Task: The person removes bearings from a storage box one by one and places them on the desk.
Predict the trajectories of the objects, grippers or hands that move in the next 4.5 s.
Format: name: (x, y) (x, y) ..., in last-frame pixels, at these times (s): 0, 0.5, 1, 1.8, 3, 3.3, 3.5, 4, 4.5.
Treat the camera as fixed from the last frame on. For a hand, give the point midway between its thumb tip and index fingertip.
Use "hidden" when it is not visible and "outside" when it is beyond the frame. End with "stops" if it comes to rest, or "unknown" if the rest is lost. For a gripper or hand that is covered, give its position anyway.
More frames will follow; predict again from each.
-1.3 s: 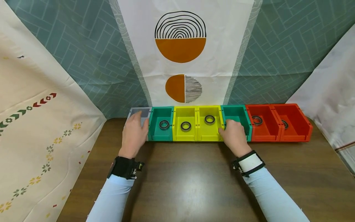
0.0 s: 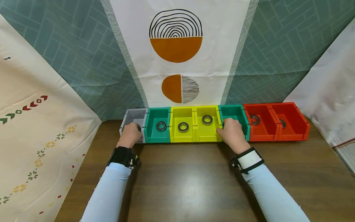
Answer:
black and silver ring bearing: (138, 128) (138, 128) (138, 128) (139, 122) (145, 151) (144, 153) (145, 153) (146, 153) (143, 157)
left hand: (137, 131) (136, 132) (138, 127) (139, 120) (146, 154) (145, 155) (145, 155) (147, 152) (158, 122)

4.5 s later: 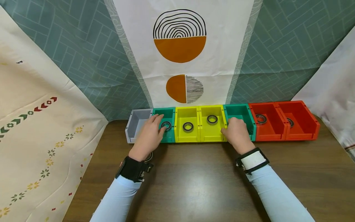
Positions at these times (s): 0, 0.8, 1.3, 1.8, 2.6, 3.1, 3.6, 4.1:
black and silver ring bearing: (166, 126) (166, 126) hidden hidden (166, 117) (161, 118) (164, 127) (166, 142)
left hand: (162, 122) (169, 121) (169, 125) (168, 128) (165, 116) (162, 116) (165, 126) (167, 141)

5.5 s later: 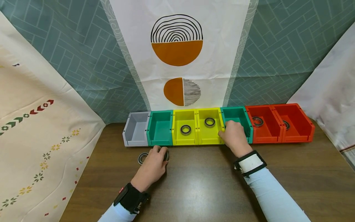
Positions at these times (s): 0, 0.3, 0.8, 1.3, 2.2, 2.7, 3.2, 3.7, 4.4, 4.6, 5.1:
left hand: (165, 157) (165, 157) (166, 151) (169, 127) (187, 123) (190, 126) (189, 128) (191, 134) (190, 132) (189, 131) (188, 126)

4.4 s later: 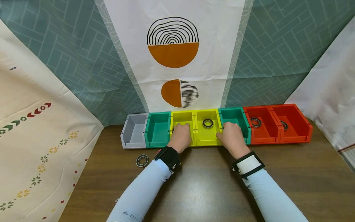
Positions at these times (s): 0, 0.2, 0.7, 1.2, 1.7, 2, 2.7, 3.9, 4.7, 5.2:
black and silver ring bearing: hidden hidden (187, 127) (178, 120) (175, 125) (176, 130) (180, 147) (180, 156) stops
left hand: (188, 133) (187, 133) (186, 128) (179, 119) (176, 124) (178, 129) (182, 147) (183, 160) stops

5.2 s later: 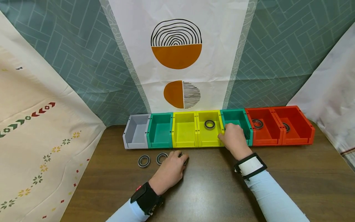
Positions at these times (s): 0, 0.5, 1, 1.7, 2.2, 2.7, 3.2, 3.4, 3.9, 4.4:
left hand: (184, 162) (177, 136) (172, 124) (172, 132) stops
right hand: (221, 133) (221, 133) (221, 134) (221, 134) (221, 136) (208, 122) (201, 124) (202, 127) (202, 128) (203, 130)

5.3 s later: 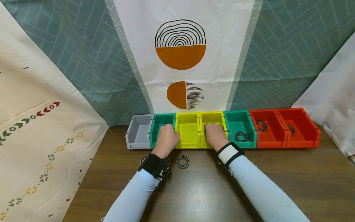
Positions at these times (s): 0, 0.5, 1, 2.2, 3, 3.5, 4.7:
black and silver ring bearing: (206, 131) (207, 133) (208, 129) (198, 146) (197, 159) (198, 161) (199, 162)
right hand: (205, 135) (206, 136) (205, 133) (194, 148) (194, 162) (194, 165) (226, 120)

